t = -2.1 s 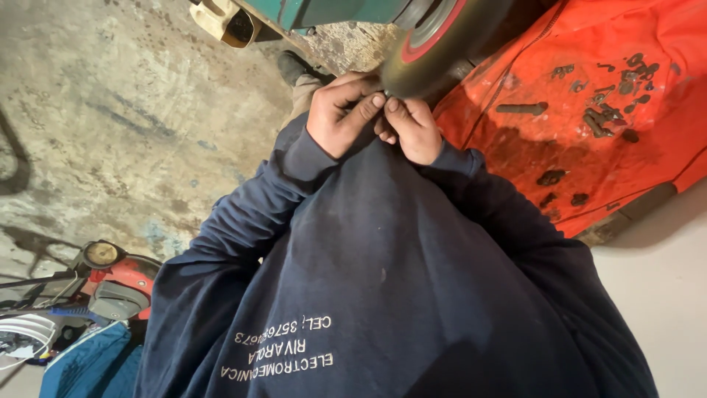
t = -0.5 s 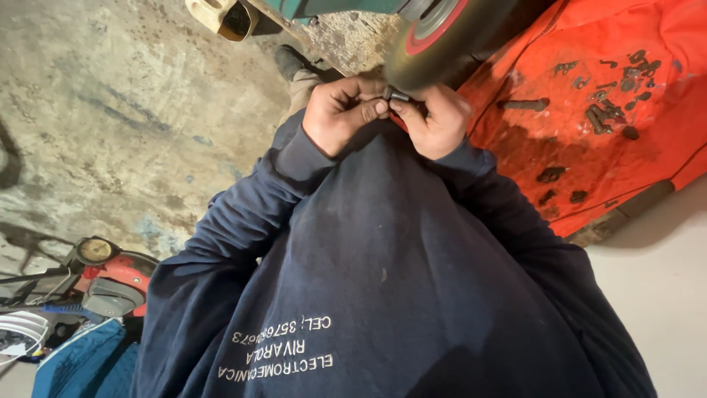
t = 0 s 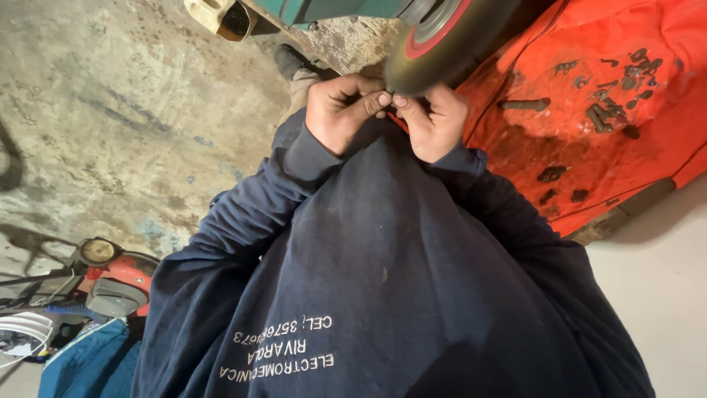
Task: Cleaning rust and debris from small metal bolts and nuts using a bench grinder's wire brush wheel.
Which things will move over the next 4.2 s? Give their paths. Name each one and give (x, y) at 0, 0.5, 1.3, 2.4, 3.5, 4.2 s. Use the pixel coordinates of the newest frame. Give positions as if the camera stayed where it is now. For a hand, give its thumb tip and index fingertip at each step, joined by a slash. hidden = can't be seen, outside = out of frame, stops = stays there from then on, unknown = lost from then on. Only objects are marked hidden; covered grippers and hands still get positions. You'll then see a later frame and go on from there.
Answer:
right hand: (397, 94)/(401, 91) (406, 92)/(397, 102) (411, 85)/(398, 101) (413, 79)/(410, 108) (401, 91)/(393, 115) (387, 92)/(394, 113)

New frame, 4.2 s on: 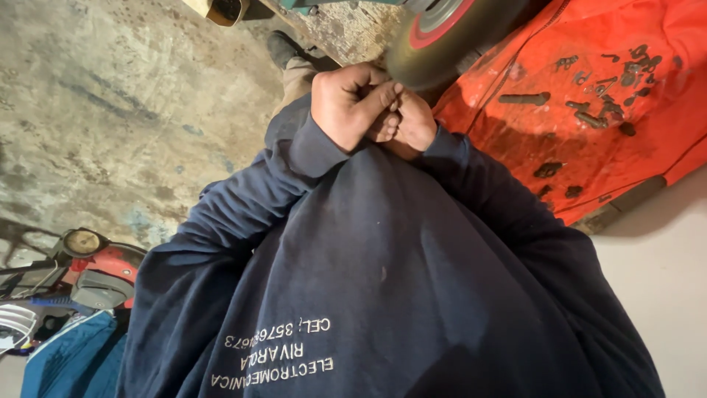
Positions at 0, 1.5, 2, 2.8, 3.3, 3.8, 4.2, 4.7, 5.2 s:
small hex-head bolt: (398, 87) (410, 138) outside hidden hidden hidden hidden hidden hidden
short rusty bolt: hidden hidden hidden hidden hidden (472, 103) (525, 116) (520, 120) (520, 79)
left hand: (396, 86)/(389, 86) (406, 147)/(410, 130) (385, 125)/(380, 125) (375, 126)/(365, 135) (398, 139)/(403, 128) (403, 130)/(429, 95) (396, 122)/(423, 67) (395, 120)/(416, 67) (429, 105)/(443, 81)
right hand: (388, 84)/(395, 105) (412, 127)/(390, 133) outside (638, 77)/(628, 80) (492, 106)/(509, 95) (469, 112)/(484, 103) (514, 121)/(525, 117) (539, 122)/(547, 115) (501, 94)/(513, 77)

